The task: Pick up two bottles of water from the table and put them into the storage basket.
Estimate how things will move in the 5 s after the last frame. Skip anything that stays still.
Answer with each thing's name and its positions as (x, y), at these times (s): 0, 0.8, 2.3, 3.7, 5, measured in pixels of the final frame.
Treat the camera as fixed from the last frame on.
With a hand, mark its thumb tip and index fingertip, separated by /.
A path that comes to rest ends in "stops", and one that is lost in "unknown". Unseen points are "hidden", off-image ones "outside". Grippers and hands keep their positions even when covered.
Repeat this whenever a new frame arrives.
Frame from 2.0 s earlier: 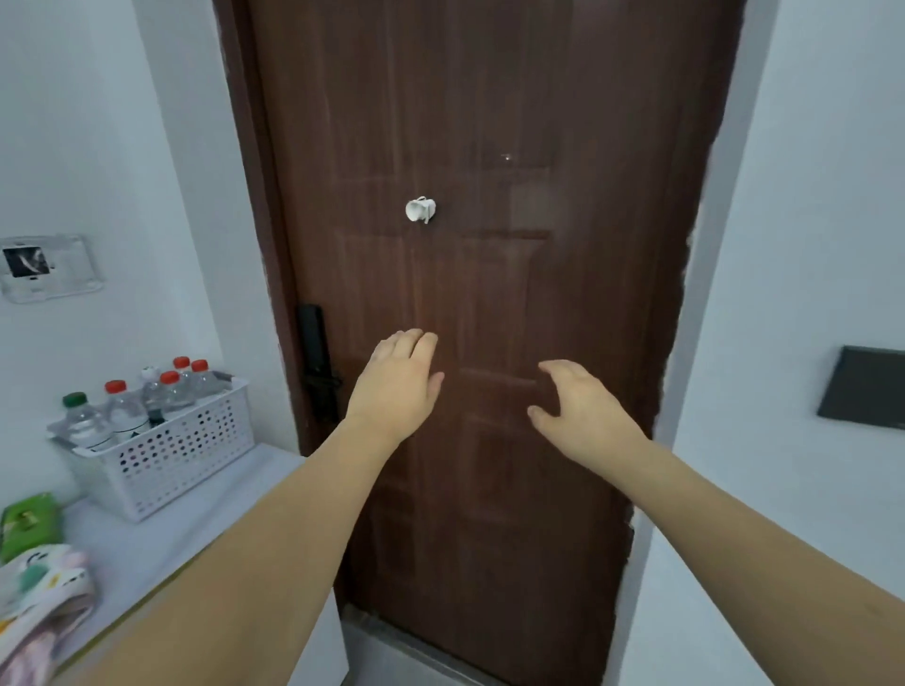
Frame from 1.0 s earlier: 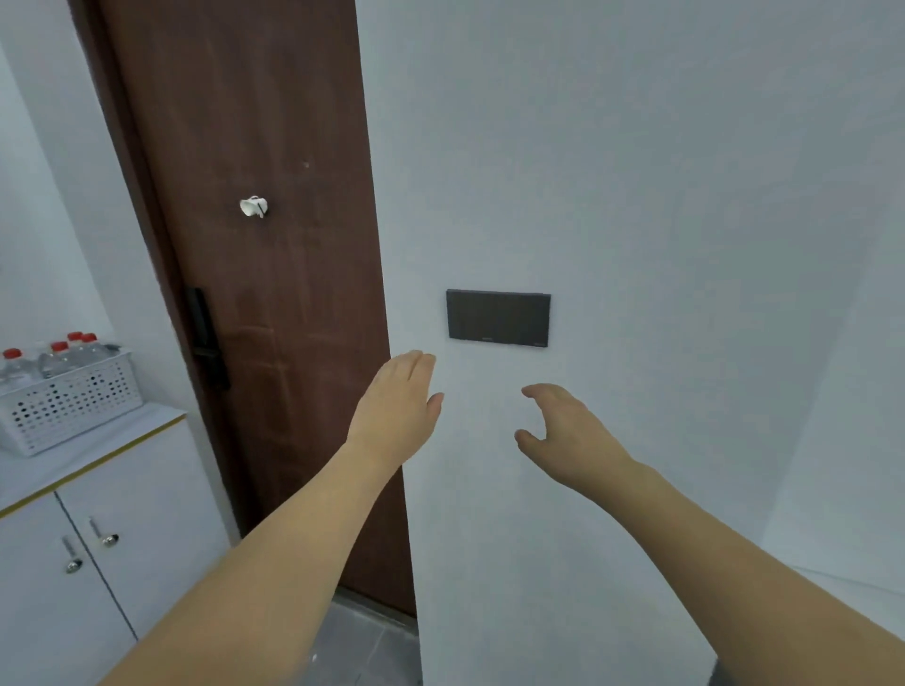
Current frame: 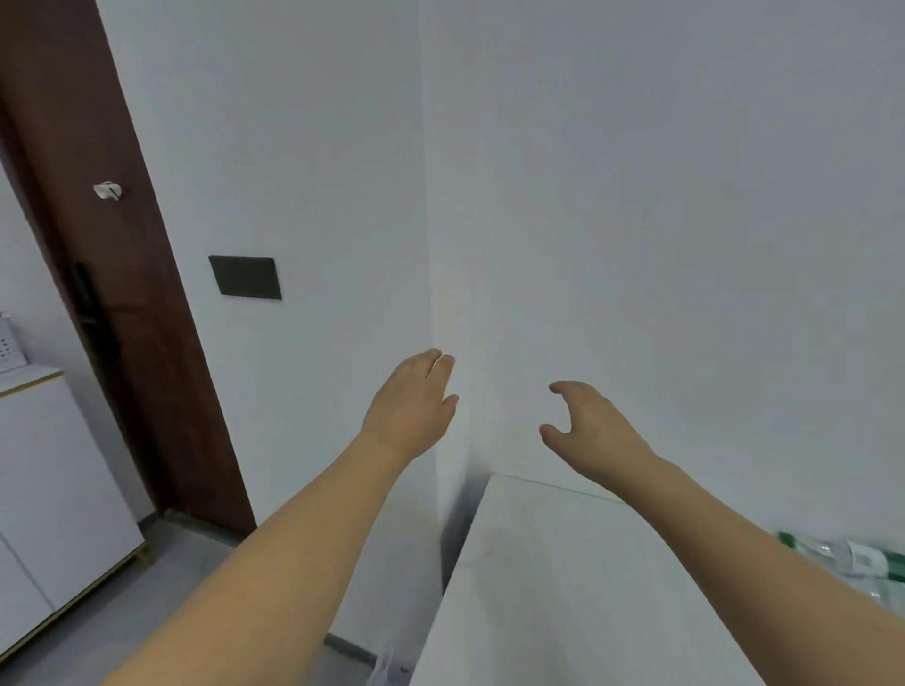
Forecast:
green-capped water bottle: hidden outside outside hidden (131, 376)
left hand: (451, 391)/(446, 354) (824, 541)/(784, 498) outside outside (102, 303)/(69, 290)
right hand: (545, 421)/(554, 379) outside outside outside (221, 294)/(233, 294)

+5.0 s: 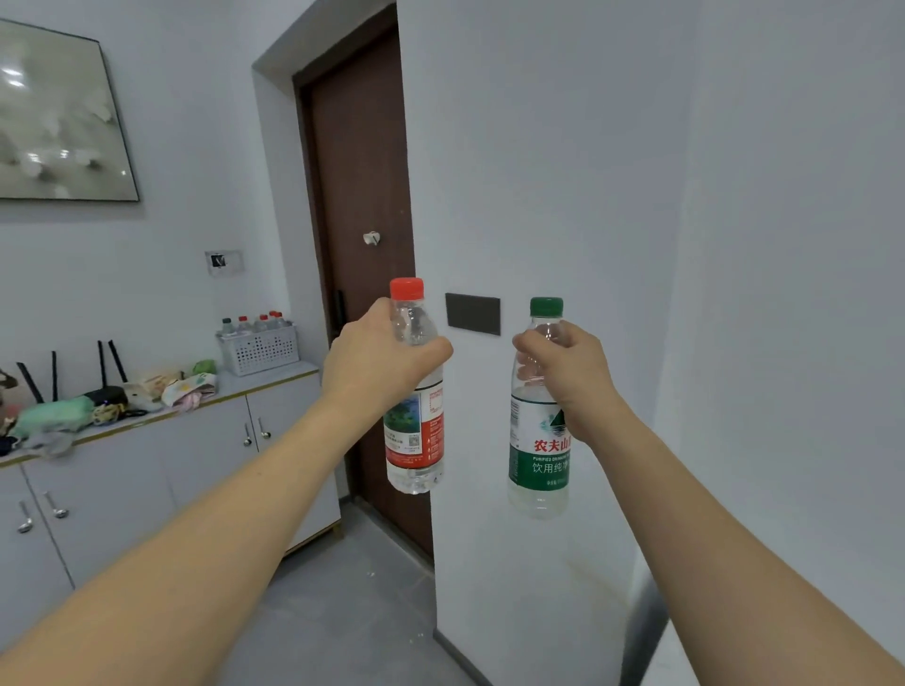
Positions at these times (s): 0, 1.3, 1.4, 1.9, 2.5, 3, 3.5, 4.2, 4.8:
red-capped water bottle: (413, 393) (246, 299) (244, 301) (214, 289) (204, 279) (218, 287) (228, 319) (232, 330) (232, 328)
green-capped water bottle: (542, 414) (286, 298) (283, 299) (253, 293) (240, 287) (245, 297) (247, 323) stops
left hand: (439, 337)/(413, 324) (273, 291)/(265, 288) (270, 293)/(262, 291) (236, 284)/(228, 284) (213, 273)/(207, 275) (225, 285)/(219, 285) (239, 322)/(232, 322) (242, 340)/(232, 329) (241, 337)/(232, 328)
right hand: (516, 338)/(522, 338) (293, 275)/(296, 276) (287, 279)/(291, 280) (257, 275)/(261, 275) (248, 268)/(251, 271) (247, 286)/(249, 287) (244, 316)/(246, 312) (247, 326)/(245, 317) (245, 323)/(245, 312)

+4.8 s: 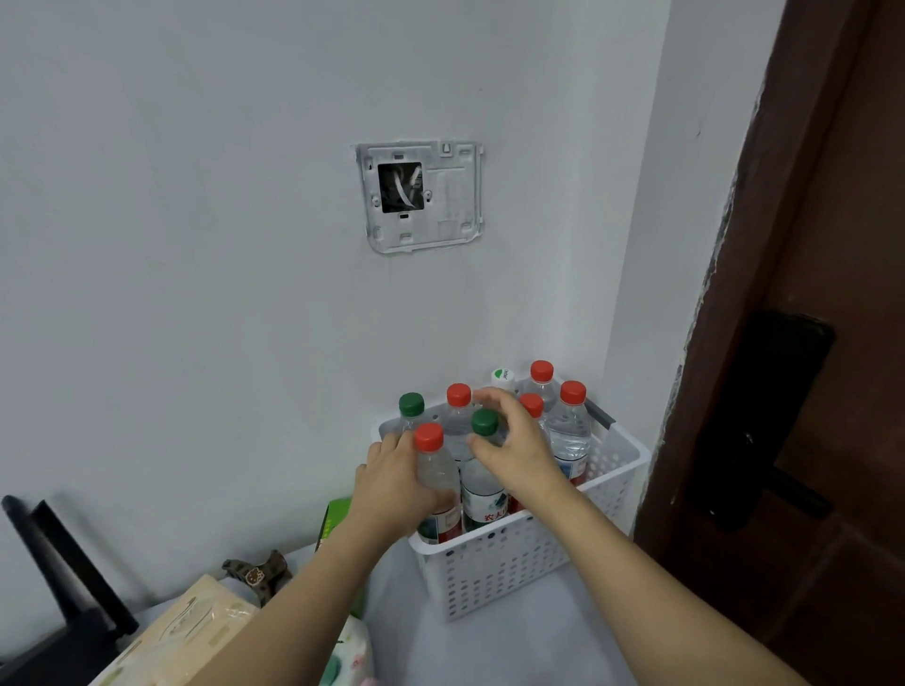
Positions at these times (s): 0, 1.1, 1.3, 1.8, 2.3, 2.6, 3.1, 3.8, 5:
red-capped water bottle: (437, 495) (433, 524) (433, 524) hidden hidden hidden hidden hidden hidden
green-capped water bottle: (485, 478) (492, 500) (492, 500) hidden hidden hidden hidden hidden hidden
left hand: (456, 488)/(426, 433) (903, 537)/(890, 447) outside unknown
right hand: (470, 439)/(472, 392) outside unknown

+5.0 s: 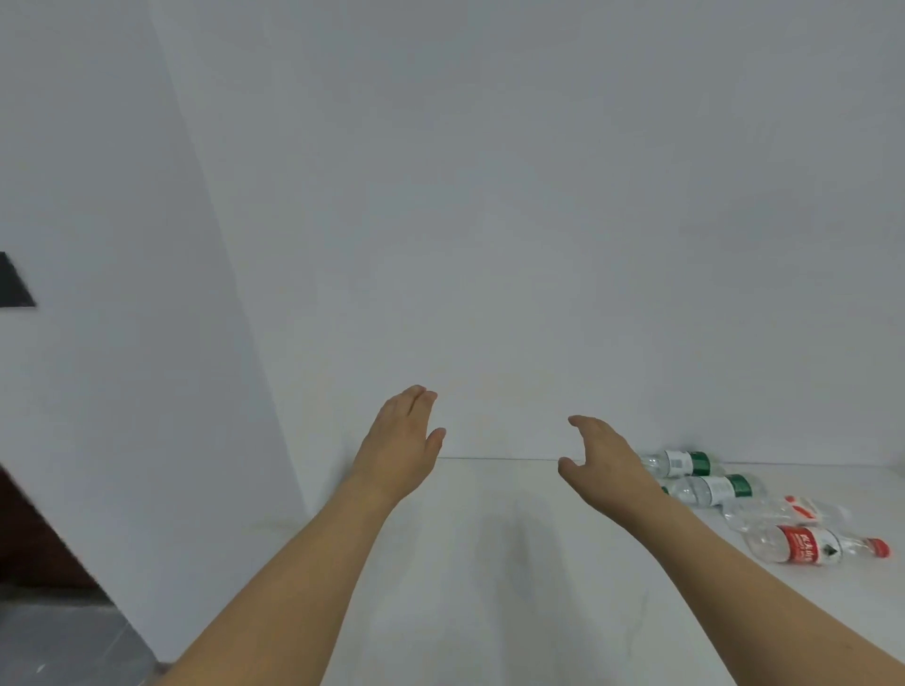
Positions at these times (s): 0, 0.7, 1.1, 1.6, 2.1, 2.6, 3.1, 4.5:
green-capped water bottle: (679, 464) (679, 464) (679, 464) (681, 460) (670, 461) (627, 442) (566, 416) outside
green-capped water bottle: (711, 491) (711, 491) (711, 491) (711, 492) (712, 491) (687, 457) (604, 418) outside
left hand: (439, 423)/(428, 388) (632, 457)/(619, 440) (626, 467)/(613, 458) (638, 452)/(636, 465) (619, 461)/(623, 475) (603, 407)/(590, 415) (515, 360)/(498, 376) outside
right hand: (563, 456)/(572, 417) (751, 478)/(732, 450) (703, 494)/(679, 465) (666, 500)/(657, 486) (671, 504)/(660, 489) (663, 436)/(661, 425) (578, 366)/(580, 369) outside

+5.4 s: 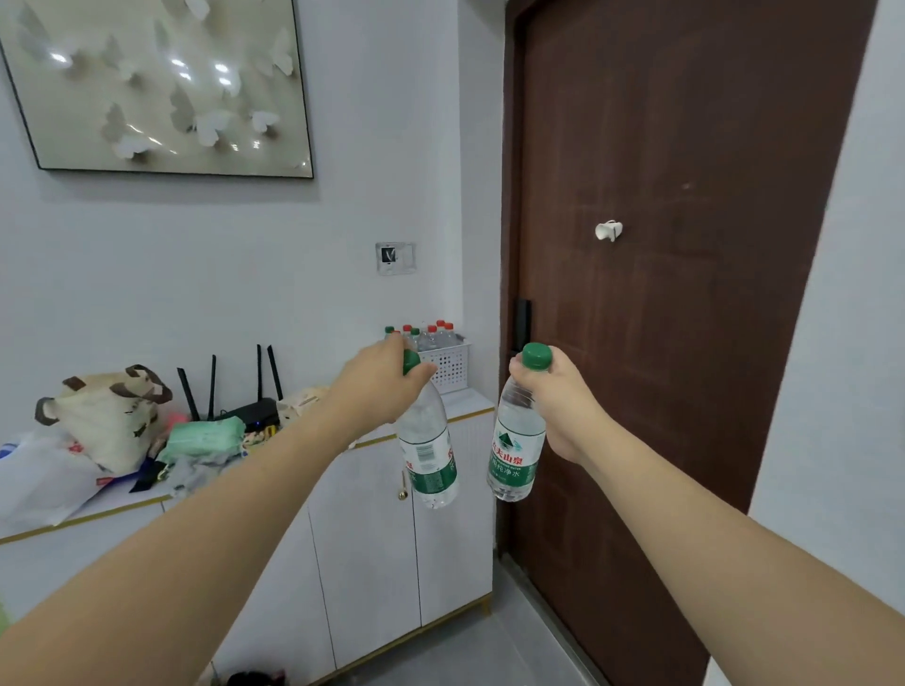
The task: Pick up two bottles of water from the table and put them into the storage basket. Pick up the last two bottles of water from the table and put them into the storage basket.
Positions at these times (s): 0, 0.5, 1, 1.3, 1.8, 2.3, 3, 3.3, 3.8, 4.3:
green-capped water bottle: (427, 437) (396, 353) (386, 303) (390, 307) (395, 336) (398, 348) stops
green-capped water bottle: (519, 429) (444, 346) (426, 305) (421, 307) (416, 338) (417, 348) stops
left hand: (431, 359)/(406, 368) (389, 309)/(376, 316) (378, 275)/(370, 278) (387, 281)/(379, 284) (400, 322)/(395, 321) (402, 338)/(398, 336) (404, 347)/(400, 342) (408, 328)/(404, 325) (479, 314)/(480, 300) (550, 321)/(555, 303)
right hand: (512, 361)/(515, 354) (443, 310)/(445, 306) (426, 277)/(428, 275) (421, 283)/(424, 281) (409, 325)/(411, 323) (411, 342)/(416, 337) (413, 345)/(414, 341) (429, 334)/(434, 324) (506, 325)/(520, 311) (587, 344)/(609, 326)

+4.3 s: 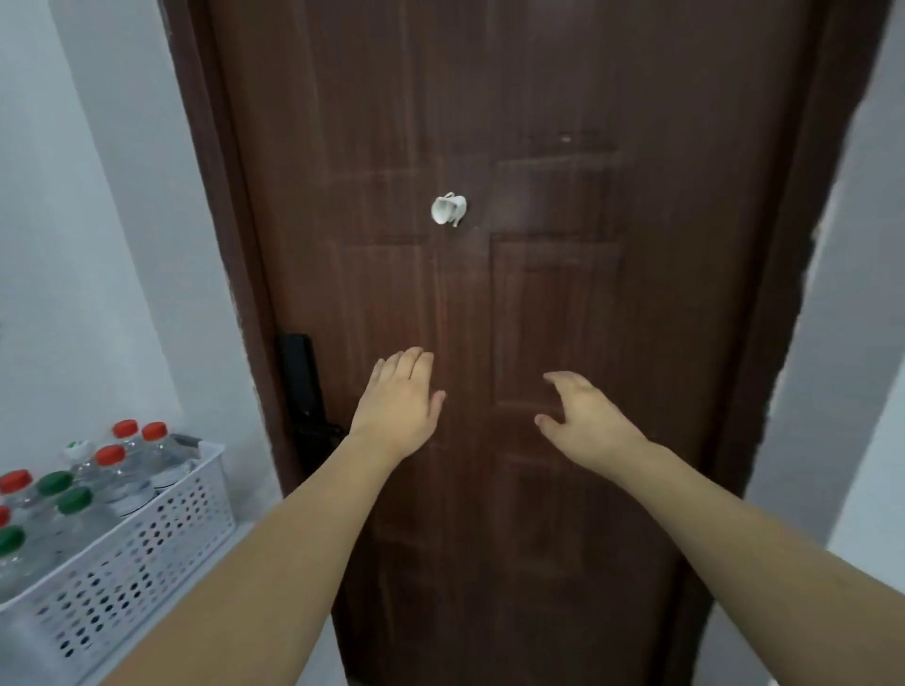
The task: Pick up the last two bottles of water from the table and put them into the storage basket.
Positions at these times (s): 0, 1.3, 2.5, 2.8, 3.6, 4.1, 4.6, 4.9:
left hand: (441, 385)/(427, 347) outside unknown
right hand: (536, 412)/(546, 369) outside unknown

